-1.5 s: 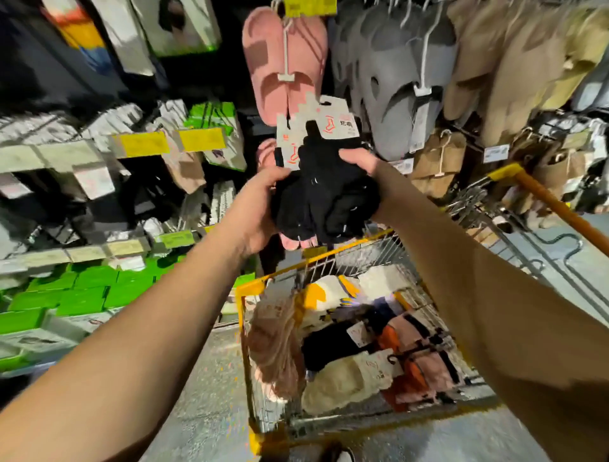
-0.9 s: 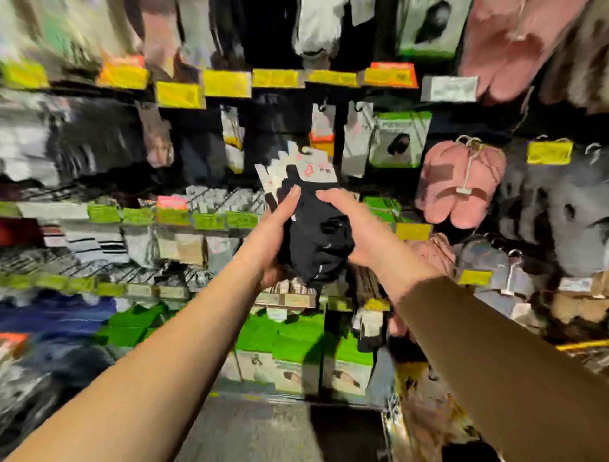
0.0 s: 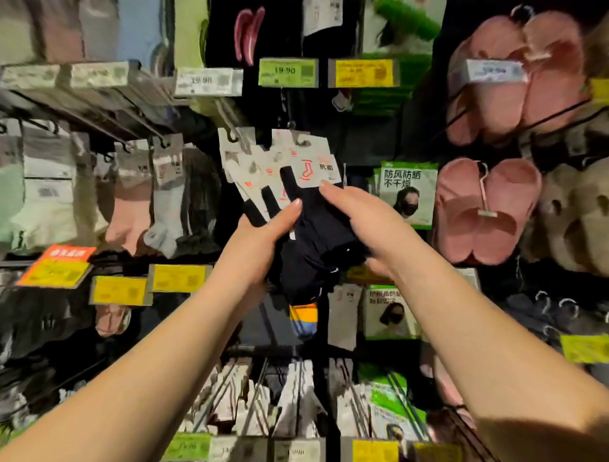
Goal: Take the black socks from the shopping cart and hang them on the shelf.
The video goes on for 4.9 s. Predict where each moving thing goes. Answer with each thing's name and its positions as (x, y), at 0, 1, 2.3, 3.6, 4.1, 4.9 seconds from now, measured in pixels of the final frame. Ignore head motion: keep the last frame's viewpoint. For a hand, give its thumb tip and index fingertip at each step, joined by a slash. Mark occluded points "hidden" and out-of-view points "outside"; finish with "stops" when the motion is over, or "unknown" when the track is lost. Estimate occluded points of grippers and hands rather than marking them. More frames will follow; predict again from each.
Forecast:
black sock pack: (324, 210) (359, 176) (354, 169) (349, 145) hidden hidden
black sock pack: hidden (248, 184) (281, 175) (299, 187) (348, 170) (346, 168)
black sock pack: hidden hidden hidden hidden (294, 192) (307, 196)
left hand: (301, 205)/(300, 192) (255, 174)/(264, 165) (276, 161)/(287, 155) (313, 166)/(313, 156) (279, 152)/(281, 148) (296, 156)/(300, 157)
right hand: (314, 185)/(306, 195) (360, 162)/(356, 156) (359, 157)/(353, 157) (319, 161)/(317, 162) (365, 139)/(361, 145) (360, 142)/(363, 156)

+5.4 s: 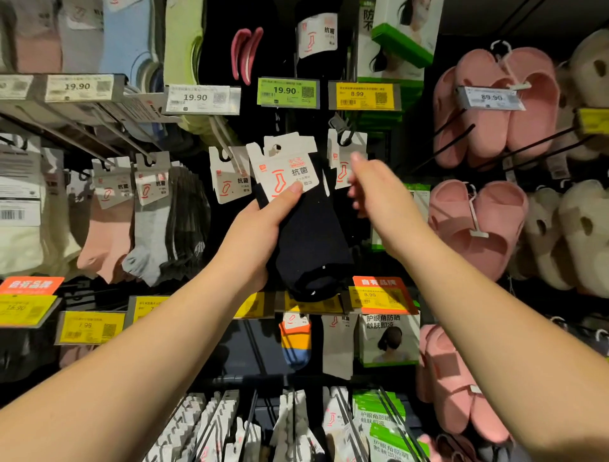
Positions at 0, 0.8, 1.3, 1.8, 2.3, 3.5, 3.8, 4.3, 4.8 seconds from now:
black sock pack: (306, 227) (322, 224) (361, 187) (352, 190) (352, 193) hidden hidden hidden hidden
black sock pack: hidden hidden (295, 223) (301, 222) (302, 222) (359, 188) (356, 184) (362, 186) (358, 192)
black sock pack: hidden hidden hidden hidden hidden (293, 204) (296, 204) (301, 197) (314, 199)
left hand: (299, 188)/(303, 189) (290, 178)/(289, 186) (274, 177)/(278, 180) (275, 184)/(287, 185) (275, 187)/(288, 184) (275, 181)/(284, 181) (279, 183)/(286, 185) (284, 176)/(293, 178) (299, 178)/(304, 178)
right hand: (352, 152)/(347, 179) (327, 187)/(319, 190) (368, 152)/(360, 157) (363, 166)/(360, 176) (374, 163)/(378, 176) (363, 155)/(371, 159) (368, 153)/(374, 156) (366, 155)/(374, 160) (372, 166)/(384, 177)

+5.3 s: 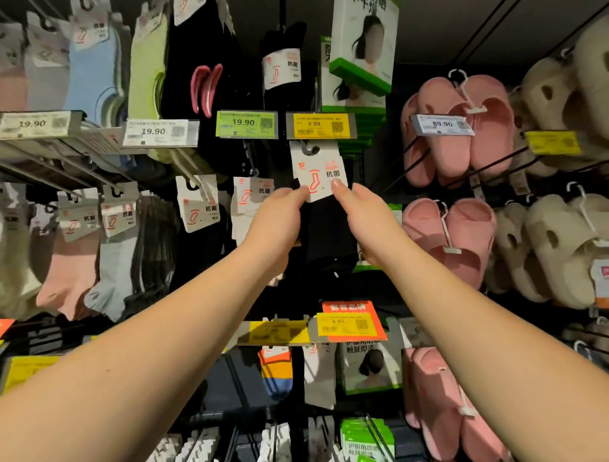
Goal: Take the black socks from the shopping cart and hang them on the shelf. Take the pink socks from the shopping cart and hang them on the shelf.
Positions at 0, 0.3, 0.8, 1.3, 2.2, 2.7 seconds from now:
black sock pack: (326, 210) (328, 210) (321, 217) (305, 241) hidden hidden
left hand: (306, 188)/(315, 198) (310, 180)/(314, 192) (306, 200)/(299, 209) (262, 342)/(266, 353) unknown
right hand: (330, 177)/(326, 199) (333, 174)/(325, 190) (327, 190)/(336, 218) (361, 353)/(361, 358) unknown

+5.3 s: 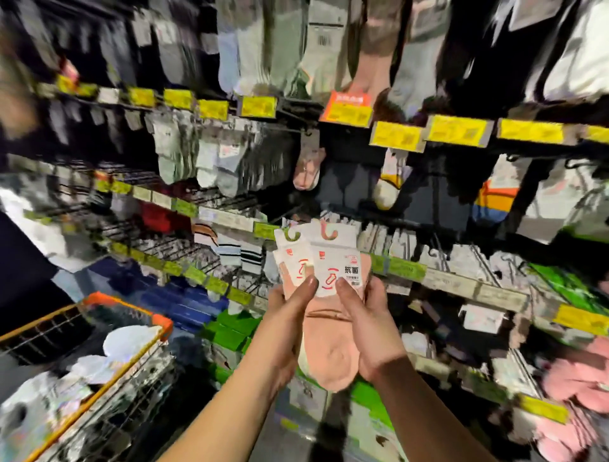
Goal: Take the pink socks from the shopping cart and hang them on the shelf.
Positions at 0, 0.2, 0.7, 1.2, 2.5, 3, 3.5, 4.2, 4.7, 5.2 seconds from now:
pink sock pack: (331, 314) (307, 271) (269, 210) (254, 201) (253, 160) (268, 161) (261, 146) (261, 146) hidden hidden
pink sock pack: (293, 271) (271, 239) (237, 189) (229, 182) (200, 177) (208, 178) (212, 179) (231, 180) (255, 175) (266, 165)
left hand: (317, 286)/(310, 282) (293, 245)/(284, 245) (247, 189)/(246, 192) (235, 171)/(235, 180) (192, 161)/(199, 152) (202, 163)/(209, 155) (212, 175)/(213, 161) (230, 184)/(224, 161) (202, 160)/(205, 162) (200, 161)/(201, 154)
right hand: (334, 282)/(346, 280) (310, 243)/(316, 250) (270, 191)/(274, 196) (265, 189)/(263, 188) (262, 145)/(269, 143) (273, 146)/(287, 153) (279, 157)/(285, 162) (231, 175)/(235, 175) (256, 166)/(261, 161) (269, 155)/(277, 153)

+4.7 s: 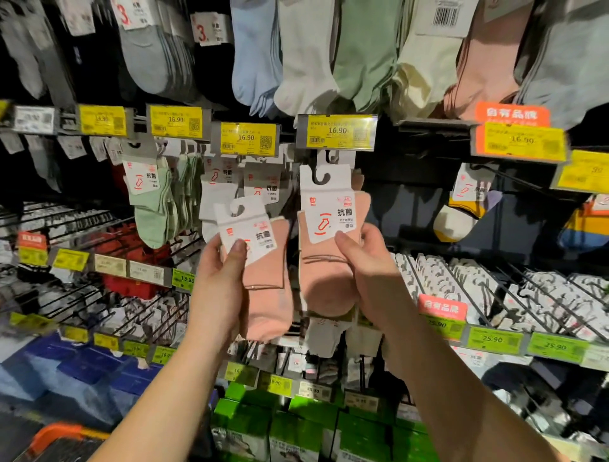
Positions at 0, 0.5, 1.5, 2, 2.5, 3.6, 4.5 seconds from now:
pink sock pack: (330, 248) (335, 224) (336, 204) hidden hidden hidden hidden
pink sock pack: (261, 271) (263, 267) (292, 260) (323, 257) (330, 227) (332, 215) (358, 229)
left hand: (245, 239)/(238, 232) (239, 238)/(239, 225) (270, 228)/(267, 216) (308, 225)/(304, 214) (313, 213)/(309, 208) (317, 200)/(314, 204) (418, 350)/(426, 340)
right hand: (335, 236)/(340, 225) (344, 211)/(351, 205) (348, 209)/(360, 210) (330, 234)/(325, 224) (342, 197)/(346, 189) (343, 193)/(352, 199) (489, 386)/(489, 392)

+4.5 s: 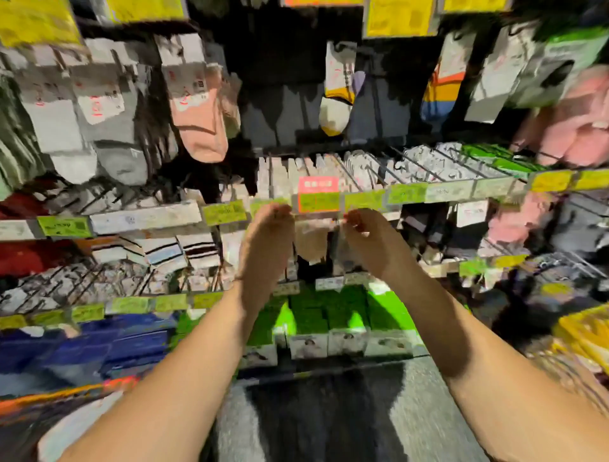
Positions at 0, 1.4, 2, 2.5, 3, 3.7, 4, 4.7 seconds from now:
bunch of pink socks: hidden hidden (587, 388) (585, 385) (593, 386) outside outside outside
right hand: (346, 226)/(345, 230) outside (586, 374)/(568, 381) (593, 365)/(570, 385) (588, 377)/(573, 389) outside outside outside

